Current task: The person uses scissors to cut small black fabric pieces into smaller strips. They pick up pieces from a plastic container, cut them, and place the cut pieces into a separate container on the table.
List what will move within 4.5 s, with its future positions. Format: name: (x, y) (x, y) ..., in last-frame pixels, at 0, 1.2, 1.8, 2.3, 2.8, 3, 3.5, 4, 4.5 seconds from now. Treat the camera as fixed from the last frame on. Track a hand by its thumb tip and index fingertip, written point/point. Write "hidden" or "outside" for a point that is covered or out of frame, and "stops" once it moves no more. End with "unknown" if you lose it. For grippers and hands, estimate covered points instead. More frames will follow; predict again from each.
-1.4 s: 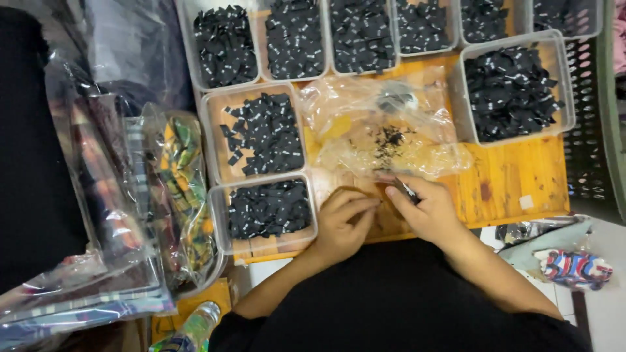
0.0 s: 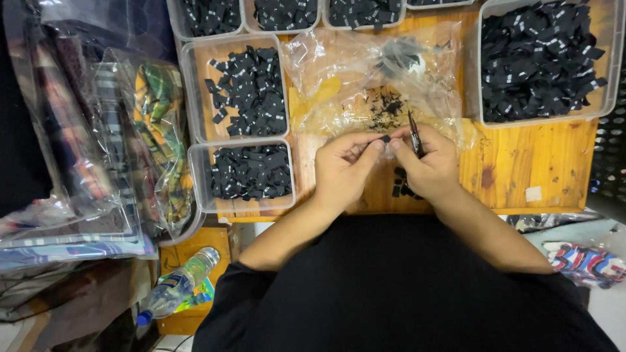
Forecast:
small black thread snips: (415, 135) (387, 155) (387, 158) (385, 158) (383, 153) (383, 151) (386, 144) (420, 149) (420, 155)
small black fabric label: (385, 139) (378, 149) (378, 152) (377, 153) (376, 148) (376, 145) (378, 141) (380, 151) (383, 157)
left hand: (381, 140)/(383, 129) (378, 154)/(381, 149) (378, 157)/(381, 151) (377, 157)/(380, 151) (374, 152)/(378, 147) (374, 149)/(378, 145) (377, 144)/(380, 141) (366, 151)/(383, 145) (384, 163)/(389, 144)
right hand: (393, 137)/(392, 134) (394, 162)/(390, 173) (395, 164)/(389, 175) (393, 163)/(387, 176) (392, 157)/(389, 175) (391, 156)/(390, 172) (396, 147)/(392, 169) (402, 149)/(400, 138) (397, 154)/(395, 151)

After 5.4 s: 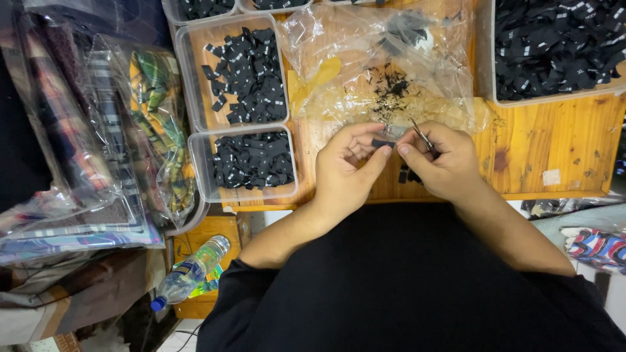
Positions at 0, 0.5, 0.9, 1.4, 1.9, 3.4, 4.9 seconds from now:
small black thread snips: (424, 140) (422, 146) (431, 141) (424, 133) (420, 137) (384, 143) (410, 122)
small black fabric label: (383, 143) (384, 139) (385, 139) (391, 144) (385, 135) (375, 139) (375, 132)
left hand: (388, 147)/(384, 123) (387, 146)/(379, 118) (385, 146)/(377, 116) (393, 149)/(390, 123) (380, 139)/(382, 132) (374, 142)/(377, 137) (352, 132)/(376, 127)
right hand: (400, 145)/(402, 145) (400, 145)/(398, 141) (406, 142)/(403, 134) (399, 138)/(399, 135) (396, 137)/(395, 130) (391, 147)/(387, 163) (420, 129)/(404, 151)

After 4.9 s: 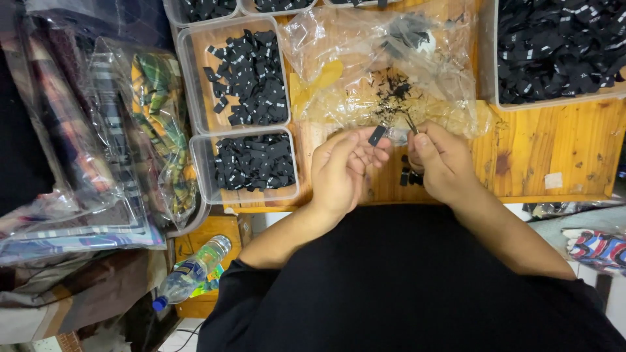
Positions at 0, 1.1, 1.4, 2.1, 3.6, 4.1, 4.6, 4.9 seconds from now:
small black thread snips: (412, 125) (418, 136) (435, 130) (456, 131) (419, 157) (420, 149) (428, 138) (419, 146)
small black fabric label: (377, 135) (270, 117) hidden hidden hidden hidden hidden hidden
left hand: (353, 135)/(378, 130) (273, 125)/(266, 114) (300, 137)/(296, 129) (403, 174)/(404, 171) (383, 157)/(382, 147) (389, 163)/(389, 146) (392, 167)/(387, 143) (380, 154)/(380, 143)
right hand: (421, 132)/(406, 154) (429, 143)/(409, 156) (444, 135)/(421, 148) (470, 134)/(435, 142) (395, 159)/(391, 151) (392, 156)/(392, 148) (404, 139)/(402, 139) (394, 146)/(391, 144)

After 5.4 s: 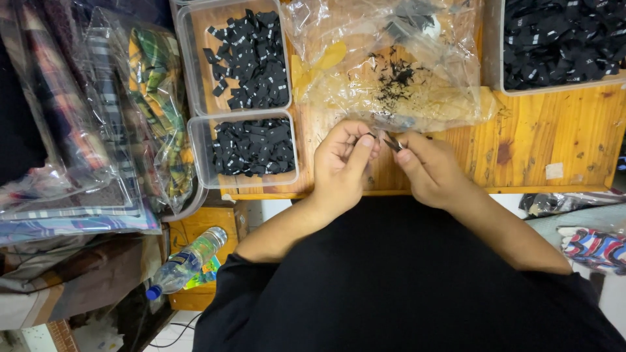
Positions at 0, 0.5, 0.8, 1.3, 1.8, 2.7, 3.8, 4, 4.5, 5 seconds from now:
small black thread snips: (393, 144) (385, 145) (383, 145) (383, 145) (386, 143) (426, 139) (427, 136) (426, 136) (460, 170) (435, 158)
small black fabric label: (372, 135) (362, 140) (361, 141) (360, 141) (362, 140) (379, 145) (390, 143) (392, 147) (385, 134) (386, 128)
left hand: (368, 136)/(373, 136) (368, 142)/(374, 143) (368, 142)/(374, 143) (369, 143)/(373, 144) (369, 142)/(373, 142) (391, 146)/(389, 134) (387, 146)/(385, 142) (389, 154)/(391, 148) (377, 140)/(380, 128) (381, 134)/(384, 123)
right hand: (400, 148)/(391, 160) (394, 151)/(390, 160) (394, 150)/(390, 161) (393, 150)/(392, 162) (397, 147)/(394, 161) (402, 140)/(398, 126) (401, 142)/(399, 135) (398, 141)/(397, 136) (427, 167)/(422, 155) (601, 227)/outside

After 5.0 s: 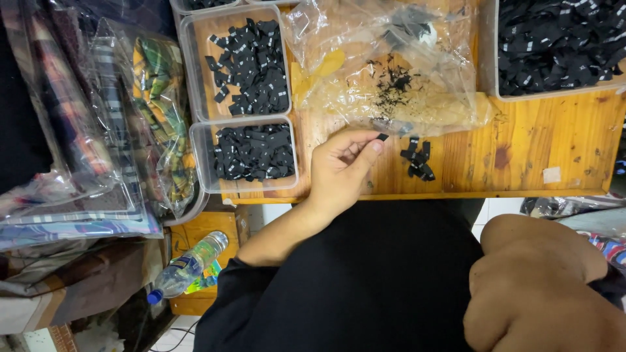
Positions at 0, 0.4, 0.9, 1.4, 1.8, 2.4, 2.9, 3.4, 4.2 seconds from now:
small black thread snips: (430, 166) (413, 158) (393, 148) (390, 152) (390, 152) (389, 149) (393, 145) stops
left hand: (377, 142)/(380, 131) (371, 143)/(373, 133) (377, 148)/(376, 141) (378, 151)/(379, 143) (377, 153)/(380, 146) (379, 149)/(381, 145) (382, 146)/(383, 142) (387, 143)/(387, 139) (388, 145)/(388, 141)
right hand: (584, 233)/outside (474, 191)/(463, 213) (397, 159)/(394, 164) (397, 157)/(393, 170) (394, 157)/(394, 171) (394, 153)/(395, 169) (398, 149)/(400, 166) (399, 151)/(401, 165) (399, 151)/(405, 161)

